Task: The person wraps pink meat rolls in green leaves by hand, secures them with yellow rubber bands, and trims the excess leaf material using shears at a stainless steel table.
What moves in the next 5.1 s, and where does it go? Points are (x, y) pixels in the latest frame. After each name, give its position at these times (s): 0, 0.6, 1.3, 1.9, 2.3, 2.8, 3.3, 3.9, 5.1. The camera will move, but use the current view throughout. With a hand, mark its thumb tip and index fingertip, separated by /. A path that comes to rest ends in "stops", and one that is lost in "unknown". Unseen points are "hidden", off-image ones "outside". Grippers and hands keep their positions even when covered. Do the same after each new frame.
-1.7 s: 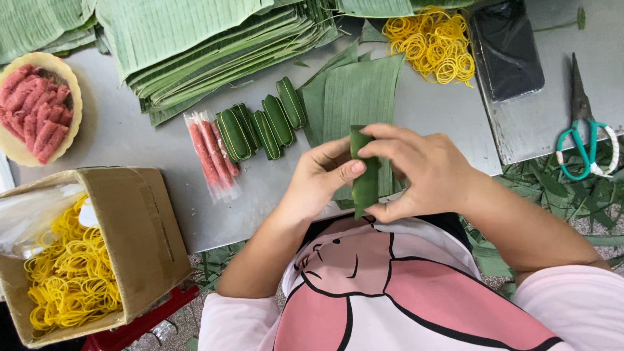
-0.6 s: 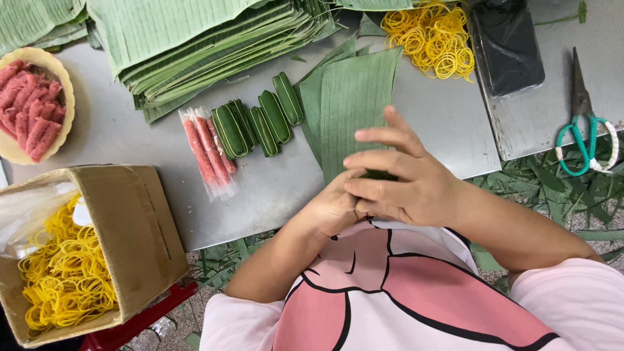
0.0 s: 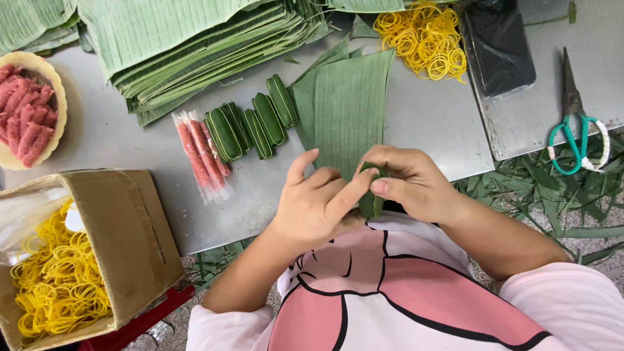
green leaf-wrapped packet: (371, 192) (369, 178) (363, 175) (352, 184) (332, 161) (309, 152) (339, 160) (315, 180) (220, 139)
yellow rubber band: hidden hidden hidden (378, 144) (341, 184) (352, 163) (330, 164) hidden hidden
left hand: (360, 209)/(370, 169) (376, 199)/(350, 155) (375, 205)/(346, 141) (364, 226)/(351, 142) (343, 199)/(317, 125) (332, 174)/(278, 125) (358, 191)/(318, 127) (312, 211)/(305, 144) outside
right hand: (376, 186)/(363, 179) (367, 155)/(357, 139) (454, 51)/(455, 48) (385, 137)/(379, 142) (358, 206)/(357, 203) (403, 175)/(373, 169) (355, 190)/(336, 164) (395, 140)/(395, 132) (451, 47)/(458, 36)

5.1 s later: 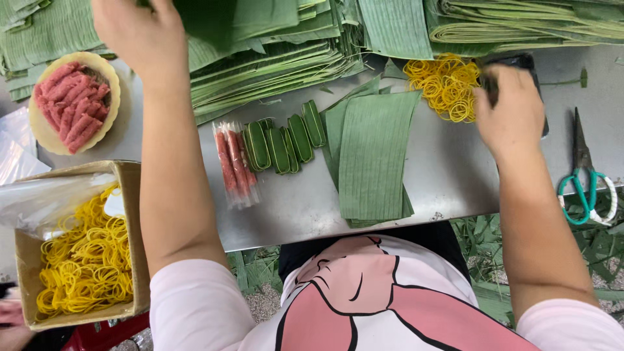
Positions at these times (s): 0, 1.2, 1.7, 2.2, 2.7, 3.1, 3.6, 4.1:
banana leaf strip: hidden (578, 203) (391, 172) (399, 173) (350, 146) (389, 152) (430, 150) (486, 188)
teal-handled shears: (583, 171) (583, 171) (583, 171) (583, 171) (583, 171) (579, 165) (517, 247) (530, 256)
right hand: (479, 88)/(486, 79) (428, 168)/(426, 146) (419, 160)/(403, 149) (442, 179)/(420, 172) (493, 205)/(483, 196) (550, 175)/(573, 155) (513, 254)/(506, 228) (529, 276)/(502, 256)

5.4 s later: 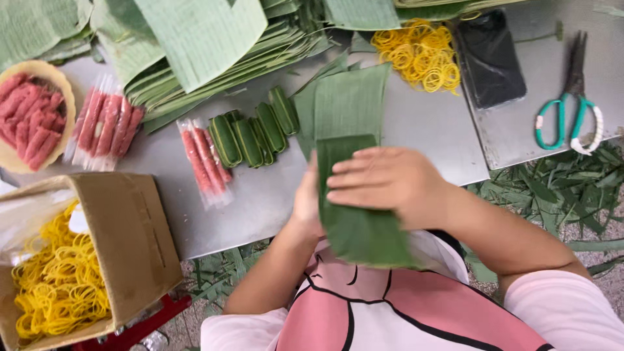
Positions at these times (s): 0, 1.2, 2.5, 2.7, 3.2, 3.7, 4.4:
outer banana leaf wrapper: (350, 102) (350, 102) (350, 102) (350, 102) (350, 102) (350, 102) (355, 170)
banana leaf strip: (359, 203) (355, 125) (356, 132) (357, 124) (349, 127) (348, 116) (353, 154)
pink meat roll in plastic: hidden (191, 146) (350, 157) hidden hidden hidden hidden
left hand: (327, 161)/(356, 157) (196, 150)/(181, 144) (342, 168)/(343, 151) (345, 153)/(343, 143) (345, 157)/(343, 144) (345, 149)/(346, 131) (346, 168)/(344, 159)
right hand: (366, 213)/(342, 189) (344, 175)/(329, 156) (362, 174)/(357, 157) (362, 163)/(361, 148) (361, 161)/(356, 145) (358, 145)/(353, 130) (370, 164)/(365, 156)

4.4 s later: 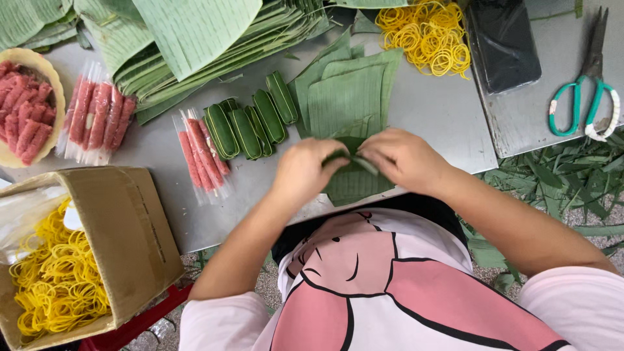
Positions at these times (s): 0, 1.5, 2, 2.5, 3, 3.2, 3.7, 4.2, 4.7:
outer banana leaf wrapper: (353, 171) (349, 137) (342, 101) (354, 141) (360, 161) (369, 175) (370, 169) (360, 198) (379, 186)
left hand: (344, 163)/(341, 153) (341, 143)/(335, 129) (338, 118)/(332, 89) (356, 151)/(359, 121) (365, 167)/(355, 126) (372, 179)/(366, 135) (366, 204)/(360, 136) (347, 194)/(385, 178) (367, 213)/(375, 155)
right hand: (368, 158)/(363, 150) (358, 145)/(352, 126) (350, 116)/(343, 88) (389, 122)/(384, 100) (387, 184)/(385, 143) (375, 216)/(366, 166) (369, 207)/(365, 155) (360, 197)/(359, 186) (385, 158)/(373, 152)

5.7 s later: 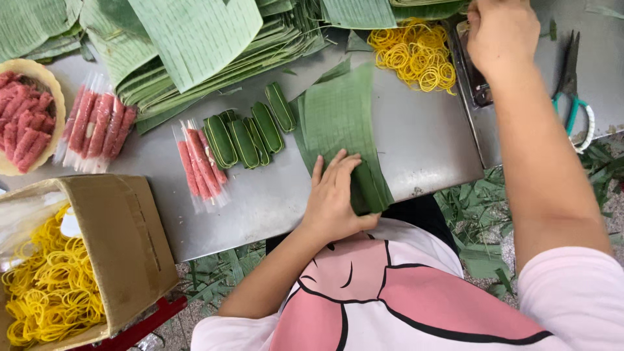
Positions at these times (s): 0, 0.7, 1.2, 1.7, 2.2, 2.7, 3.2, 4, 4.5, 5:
yellow rubber band: hidden (354, 159) (319, 171) (355, 174) (317, 198) hidden hidden hidden hidden hidden
outer banana leaf wrapper: (368, 187) (350, 180) (294, 140) (336, 167) (320, 197) (241, 131) (241, 135) (240, 141) stops
large banana leaf with a hole: (195, 38) (195, 38) (195, 38) (195, 38) (195, 38) (204, 37) (214, 76) (55, 133) hidden hidden
banana leaf strip: hidden hidden hidden hidden hidden hidden hidden hidden (317, 197) (319, 227)
left hand: (375, 216)/(360, 161) (360, 206)/(339, 142) (304, 166)/(309, 124) (361, 196)/(315, 133) (325, 235)/(320, 152) (266, 163)/(267, 118) (190, 78)/(201, 66) (179, 171)/(161, 166) (302, 145)/(313, 136) (333, 203)/(339, 193)
right hand: (474, 26)/(476, 22) (379, 163)/(377, 171) (357, 209)/(349, 197) (365, 180)/(340, 161) (344, 147)/(337, 161) (257, 12)/(257, 25) (282, 72)/(277, 79) (262, 11)/(257, 2) (338, 177)/(298, 172) (318, 176)/(337, 168)

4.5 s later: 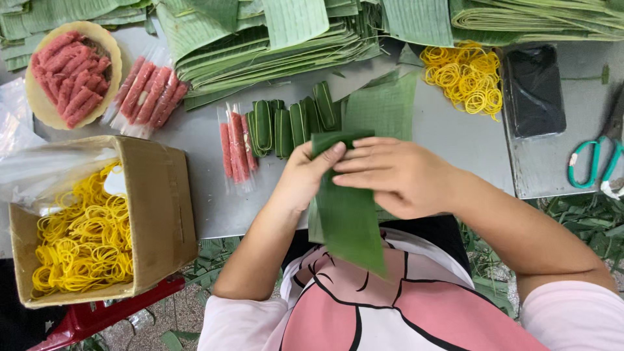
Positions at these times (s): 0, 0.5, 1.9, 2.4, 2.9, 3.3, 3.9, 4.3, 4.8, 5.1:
banana leaf strip: (349, 200) (350, 228) (369, 140) (369, 140) (369, 140) (369, 140) (371, 135) (370, 135) (367, 127) (368, 123)
pink meat roll in plastic: (226, 149) (226, 149) (369, 170) (367, 166) (374, 157) (378, 171) (381, 168) hidden hidden hidden
left hand: (339, 147)/(350, 141) (365, 208)/(371, 199) (341, 164)/(351, 172) (364, 194)/(357, 177) (349, 163)/(346, 148) (350, 173)/(349, 147) (368, 185)/(367, 165) (367, 180)/(367, 165) (365, 157)/(362, 148) (372, 186)/(371, 169)
right hand: (374, 183)/(339, 172) (354, 179)/(374, 175) (397, 169)/(398, 184) (378, 197)/(382, 178) (393, 170)/(394, 158) (398, 175)/(410, 175) (389, 183)/(388, 169) (385, 178)/(385, 163) (384, 161)/(380, 145) (391, 154)/(378, 134)

